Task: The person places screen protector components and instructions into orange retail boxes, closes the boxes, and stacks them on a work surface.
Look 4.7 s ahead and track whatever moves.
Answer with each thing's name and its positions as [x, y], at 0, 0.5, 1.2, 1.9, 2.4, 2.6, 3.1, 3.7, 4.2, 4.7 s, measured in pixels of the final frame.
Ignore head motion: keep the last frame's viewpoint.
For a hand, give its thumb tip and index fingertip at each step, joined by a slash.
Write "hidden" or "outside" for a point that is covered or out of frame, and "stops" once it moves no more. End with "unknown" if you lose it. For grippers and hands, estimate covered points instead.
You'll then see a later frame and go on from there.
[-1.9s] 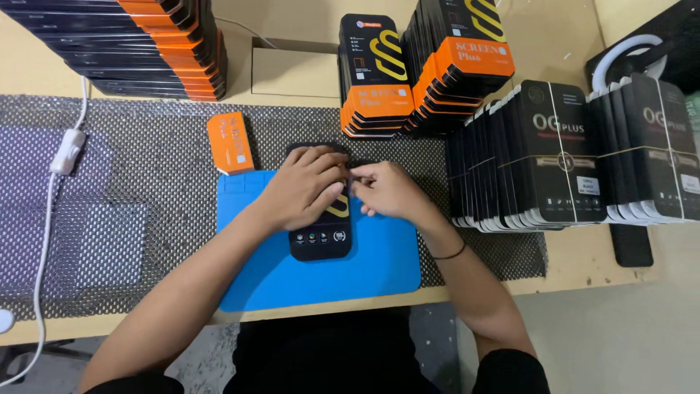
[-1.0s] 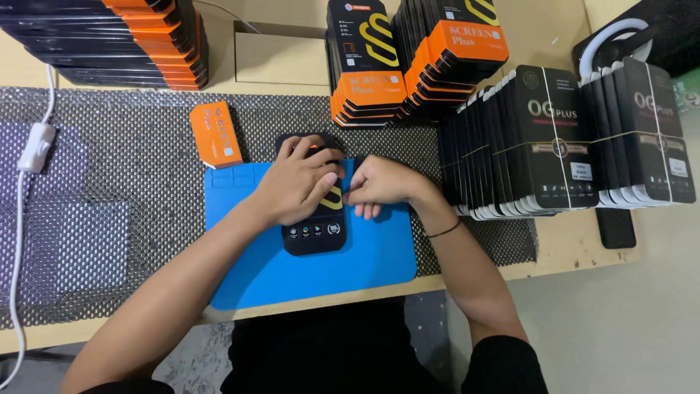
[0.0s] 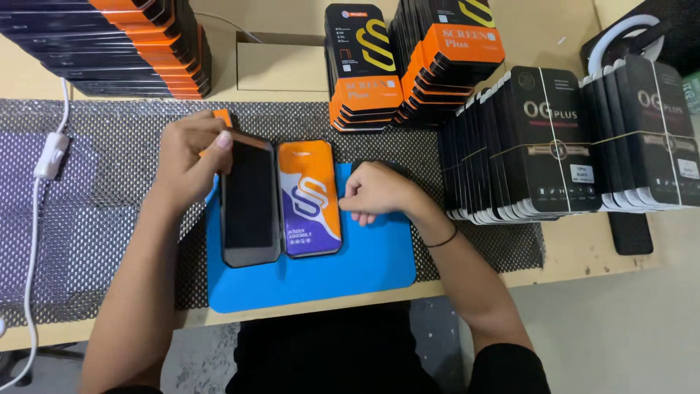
black hinged metal tin: [280, 200] [280, 201] [275, 202] [277, 199] [266, 161] [262, 133] [268, 92] stops
orange and purple screen envelope: [308, 198] [311, 199] [309, 200] [380, 158] [359, 187] [359, 188] [337, 202] [291, 169] [295, 171] [225, 143]
left hand: [230, 138]/[226, 173] [312, 224]/[291, 139] [286, 254]/[284, 136] [309, 273]/[311, 209] [294, 222]/[301, 188] [284, 186]/[289, 181] [277, 146]/[301, 129] [312, 190]/[298, 123] [300, 192]/[314, 136] [274, 172]/[246, 105]
right hand: [337, 207]/[351, 213] [319, 167]/[317, 145] [317, 153]/[321, 150] [410, 106]/[412, 93] [370, 126]/[367, 114] [365, 130]/[359, 118] [342, 150]/[336, 138] [348, 148]/[338, 149] [338, 165]/[330, 161] [441, 91]/[424, 103]

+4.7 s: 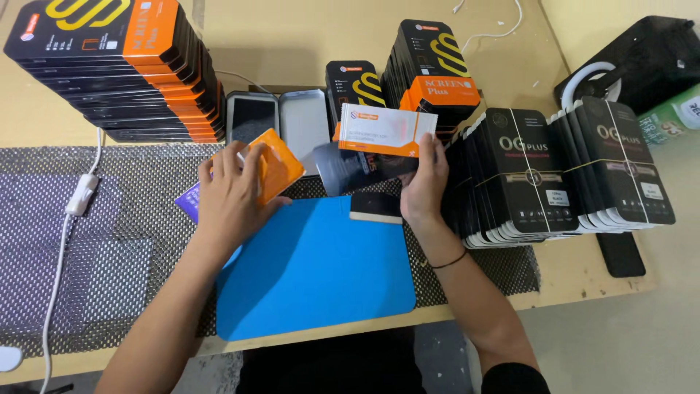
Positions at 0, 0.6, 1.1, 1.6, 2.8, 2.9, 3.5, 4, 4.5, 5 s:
orange and purple screen envelope: [241, 178] [236, 189] [233, 201] stops
white and orange accessory packet: [385, 130] [281, 171] [246, 180] stops
phone LCD screen with red back and flex cable: [364, 165] [346, 224] [323, 246] [318, 253] [323, 252] stops
clear printed protective film: [364, 165] [346, 224] [323, 246] [318, 253] [323, 252] [323, 252] [324, 257] [322, 259] [340, 259] [367, 287]
left hand: [282, 204]/[260, 145] [276, 185]/[270, 161] [318, 217]/[316, 180] [318, 229]/[310, 187] [360, 333]/[329, 290] [358, 331]/[330, 292] [356, 330]/[347, 303] [348, 323]/[348, 301] [352, 327]/[349, 302] [353, 329]/[353, 307]
right hand: [426, 130]/[413, 140] [346, 175]/[342, 175] [321, 199]/[330, 191] [329, 205]/[325, 195] [315, 211]/[315, 201] [317, 209]/[318, 203] [318, 209]/[319, 209] [326, 227]/[319, 224] [361, 210]/[356, 204] [399, 281]/[393, 276]

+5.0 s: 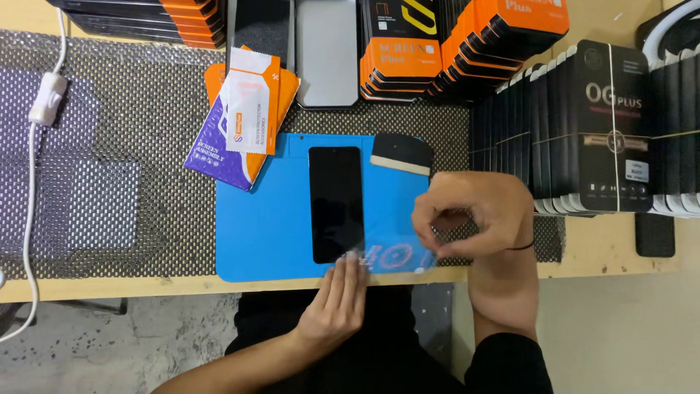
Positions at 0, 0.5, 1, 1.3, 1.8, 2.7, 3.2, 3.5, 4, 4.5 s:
clear printed protective film: [394, 256] [375, 262] [301, 286] [298, 292] [331, 288] [338, 204] stops
black squeegee with felt edge: [401, 153] [401, 153] [401, 153] [401, 153] [401, 153] [393, 153] [379, 198] [336, 251] [329, 147] [385, 129]
left hand: [363, 285]/[364, 263] [363, 285]/[360, 266] [347, 282]/[354, 267] [352, 274]/[355, 266] [356, 287]/[357, 270] [360, 279]/[345, 259] [337, 160]/[327, 147] [333, 151]/[328, 141] [309, 114]/[304, 118] [333, 174]/[316, 145]
right hand: [434, 254]/[428, 247] [411, 264]/[411, 264] [243, 361]/[262, 367] [225, 372]/[245, 373] [324, 334]/[326, 351] [389, 161]/[405, 127] [391, 205]/[379, 199] [338, 265]/[329, 257] [330, 151]/[334, 157] [387, 137]/[386, 112]

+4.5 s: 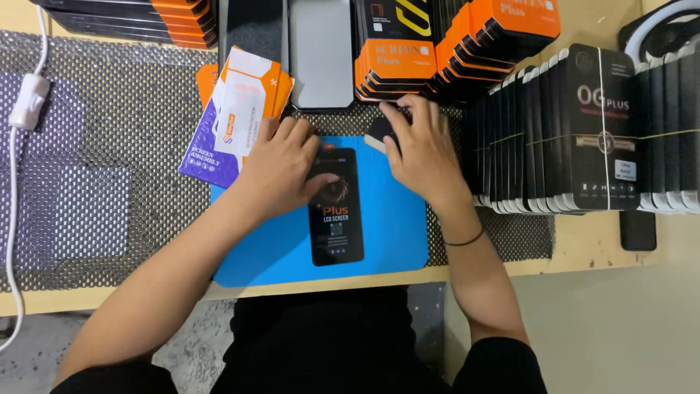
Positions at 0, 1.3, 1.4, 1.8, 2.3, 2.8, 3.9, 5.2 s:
phone LCD screen with red back and flex cable: [335, 207] [266, 156] [238, 152] [273, 187] [363, 89] [372, 82] [386, 79] [408, 63]
black squeegee with felt edge: [384, 132] [413, 139] stops
left hand: [330, 176]/[312, 148] [243, 101]/[267, 90] [210, 85]/[251, 94] [239, 127]/[287, 128] [347, 159]/[348, 139] [351, 180]/[362, 171] [361, 181]/[374, 187] [379, 269]/[387, 242]
right hand: [384, 139]/[382, 114] [378, 246]/[326, 201] [396, 259]/[334, 211] [318, 225]/[300, 210] [358, 151]/[353, 141] [372, 142]/[362, 143] [385, 145]/[375, 136] [402, 121]/[391, 121]

